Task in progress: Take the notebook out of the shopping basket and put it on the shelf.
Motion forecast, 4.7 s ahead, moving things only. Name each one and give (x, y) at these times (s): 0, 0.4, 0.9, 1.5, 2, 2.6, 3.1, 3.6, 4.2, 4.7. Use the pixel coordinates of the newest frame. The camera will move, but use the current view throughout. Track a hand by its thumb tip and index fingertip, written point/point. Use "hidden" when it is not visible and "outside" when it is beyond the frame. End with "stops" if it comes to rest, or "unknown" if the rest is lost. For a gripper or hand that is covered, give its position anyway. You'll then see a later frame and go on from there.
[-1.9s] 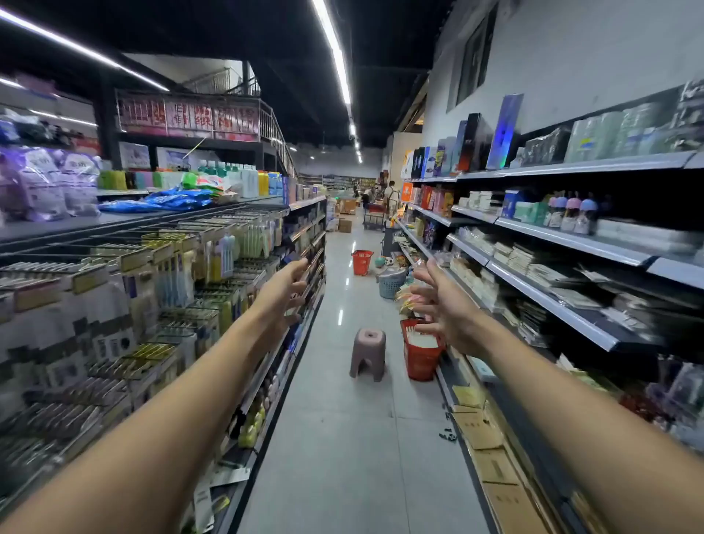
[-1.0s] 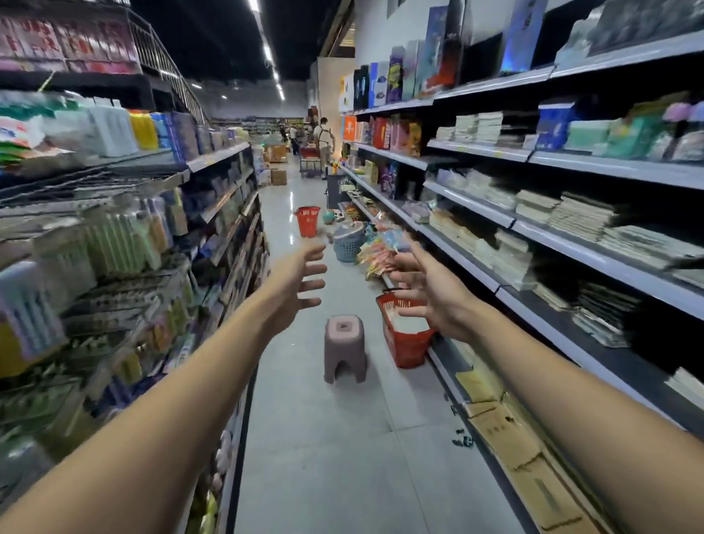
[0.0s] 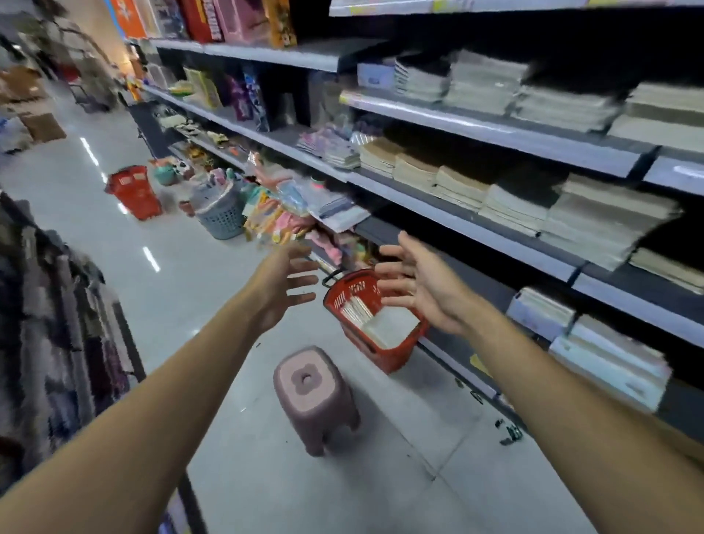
white spiral notebook: (392, 326) (392, 326) (392, 326) (392, 326) (392, 326) (393, 319) (392, 292) (440, 273) (458, 269) (468, 263)
left hand: (310, 248)/(319, 255) (351, 207)/(355, 212) (360, 224)/(362, 228) (370, 283)/(371, 285) (373, 304)/(378, 303) (378, 317)/(382, 313) (372, 288)/(381, 287) (421, 270)/(428, 269) (440, 271)/(444, 263) (453, 261)/(454, 256)
right hand: (398, 235)/(376, 252) (401, 212)/(387, 223) (400, 232)/(393, 239) (393, 295)/(393, 301) (388, 316)/(392, 324) (388, 322)/(394, 332) (389, 304)/(395, 300) (440, 287)/(441, 284) (459, 282)/(459, 280) (474, 273)/(478, 277)

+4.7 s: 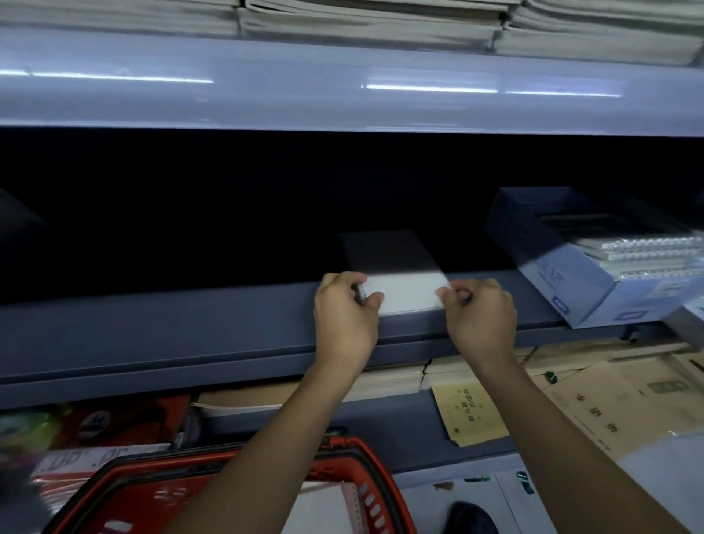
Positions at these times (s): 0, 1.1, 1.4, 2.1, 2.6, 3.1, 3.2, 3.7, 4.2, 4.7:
white spiral notebook: (319, 514) outside outside (387, 399) (398, 286) (398, 284) (398, 277) (394, 265) stops
left hand: (376, 289)/(363, 274) outside outside (333, 491)/(315, 403) (370, 338)/(356, 309) (367, 332)/(354, 309) (370, 317)/(356, 295) (363, 301)/(349, 276) (291, 473)/(301, 466) outside
right hand: (444, 284)/(448, 287) outside outside (437, 480)/(429, 452) (442, 306)/(455, 297) (441, 331)/(458, 298) (445, 314)/(464, 283) (449, 292)/(467, 273) (355, 486)/(356, 481) outside

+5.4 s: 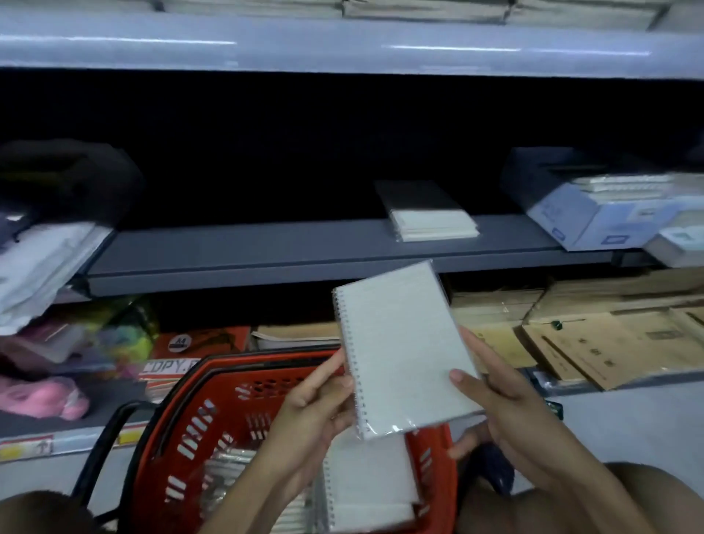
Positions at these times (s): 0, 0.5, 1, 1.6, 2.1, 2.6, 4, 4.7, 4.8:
white spiral notebook: (404, 350) (439, 251) (423, 219) (425, 203) (425, 202) (425, 202) (425, 202) hidden hidden
white spiral notebook: (370, 468) (370, 468) (370, 468) (370, 468) (370, 468) (371, 437) (427, 297) (435, 211) (433, 213)
left hand: (356, 383)/(356, 350) (398, 283)/(391, 249) (400, 224)/(387, 217) (413, 216)/(397, 204) (404, 219)/(396, 213) (354, 414)/(345, 400) (378, 325)/(386, 297) (414, 229)/(412, 213) (410, 233)/(395, 218)
right hand: (453, 372)/(449, 323) (482, 281)/(480, 249) (463, 227)/(464, 222) (469, 222)/(475, 215) (466, 229)/(476, 213) (387, 412)/(392, 410) (466, 359)/(467, 306) (484, 235)/(479, 228) (477, 234)/(484, 234)

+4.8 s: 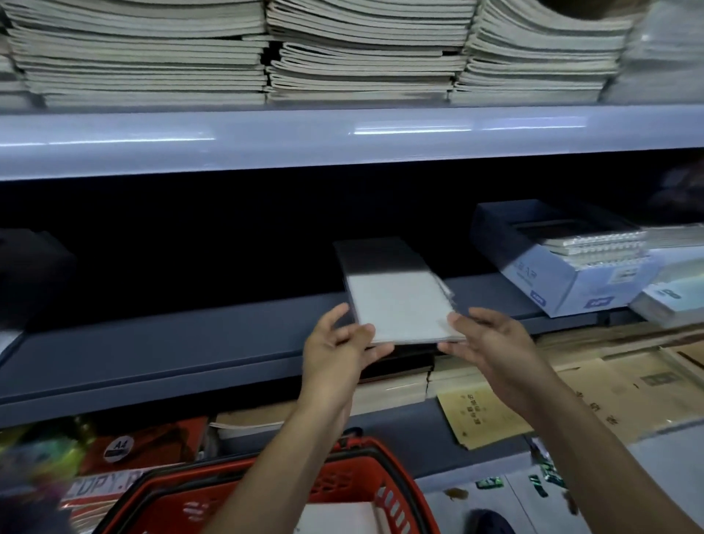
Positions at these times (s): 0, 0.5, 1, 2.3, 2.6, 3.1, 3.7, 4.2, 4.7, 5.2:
white spiral notebook: (397, 294) (393, 272) (389, 264) (389, 264) (389, 264) (389, 264) hidden hidden hidden hidden
white spiral notebook: (336, 522) (336, 522) (336, 522) outside (379, 466) (391, 382) (390, 287) (392, 279) (389, 260) (387, 266)
left hand: (371, 324)/(353, 304) (380, 305)/(366, 293) (363, 302)/(349, 289) outside outside/(299, 501) (334, 471)/(325, 413) (363, 316)/(351, 295) (376, 316)/(367, 296) (366, 286)/(350, 270) (323, 426)/(314, 411)
right hand: (448, 318)/(457, 312) (454, 299)/(456, 287) (460, 287)/(453, 283) outside outside/(413, 502) (459, 463)/(458, 417) (446, 313)/(449, 305) (457, 298)/(465, 290) (442, 282)/(448, 278) (394, 455)/(392, 457)

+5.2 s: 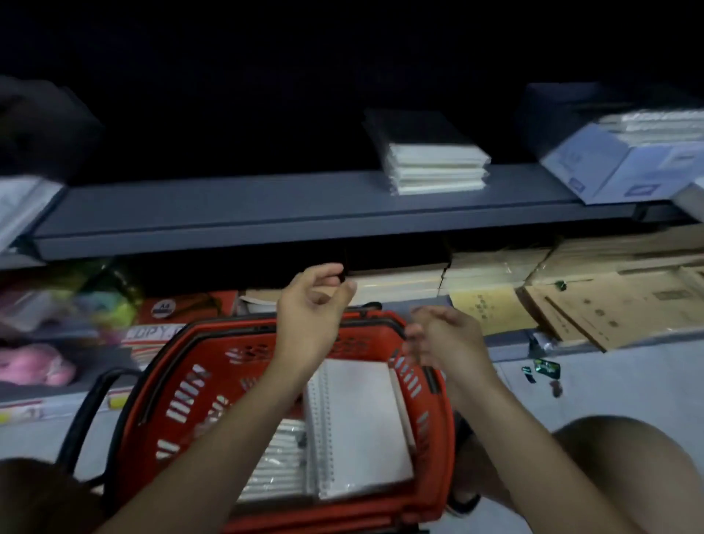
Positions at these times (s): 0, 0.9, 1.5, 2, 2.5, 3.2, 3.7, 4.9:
white spiral notebook: (361, 424) (353, 435) (387, 319) (436, 220) (434, 161) (423, 133) stops
left hand: (350, 280)/(343, 266) (312, 443)/(320, 437) (321, 344)/(321, 310) (368, 258)/(362, 223) (416, 199)/(384, 165) (405, 148)/(396, 140) (377, 195)/(365, 185) (311, 404)/(310, 400)
right hand: (413, 311)/(411, 313) (380, 444)/(391, 439) (446, 363)/(440, 317) (500, 269)/(498, 236) (497, 190)/(506, 184) (484, 151)/(488, 145) (462, 221)/(451, 221) (385, 415)/(380, 407)

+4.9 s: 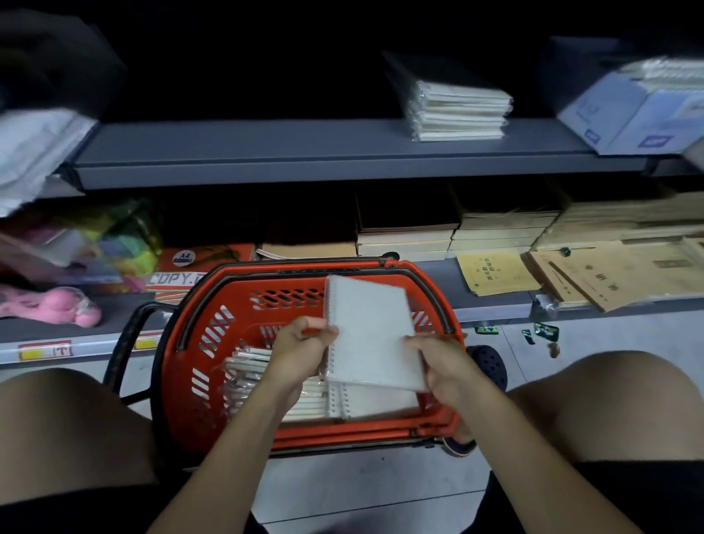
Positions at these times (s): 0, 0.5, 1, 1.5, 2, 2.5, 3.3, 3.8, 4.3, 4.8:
white spiral notebook: (372, 334) (416, 243) (450, 194) (466, 94) (454, 98) (447, 67) stops
white spiral notebook: (376, 400) (376, 400) (376, 400) (376, 400) (376, 400) (376, 400) (376, 400) (372, 354) (370, 354) (379, 303)
left hand: (334, 329)/(332, 327) (369, 275)/(365, 234) (393, 216)/(395, 181) (424, 90)/(418, 75) (432, 111)/(415, 93) (436, 73)/(420, 66) (356, 228)/(352, 216) (335, 373)/(347, 367) (340, 370)/(346, 356) (343, 320)/(351, 298)
right hand: (401, 343)/(396, 337) (472, 263)/(468, 225) (523, 220)/(527, 182) (526, 108)/(520, 89) (507, 112)/(515, 111) (496, 82)/(511, 77) (443, 216)/(436, 217) (373, 354)/(386, 361) (388, 365)/(399, 365) (412, 327)/(402, 307)

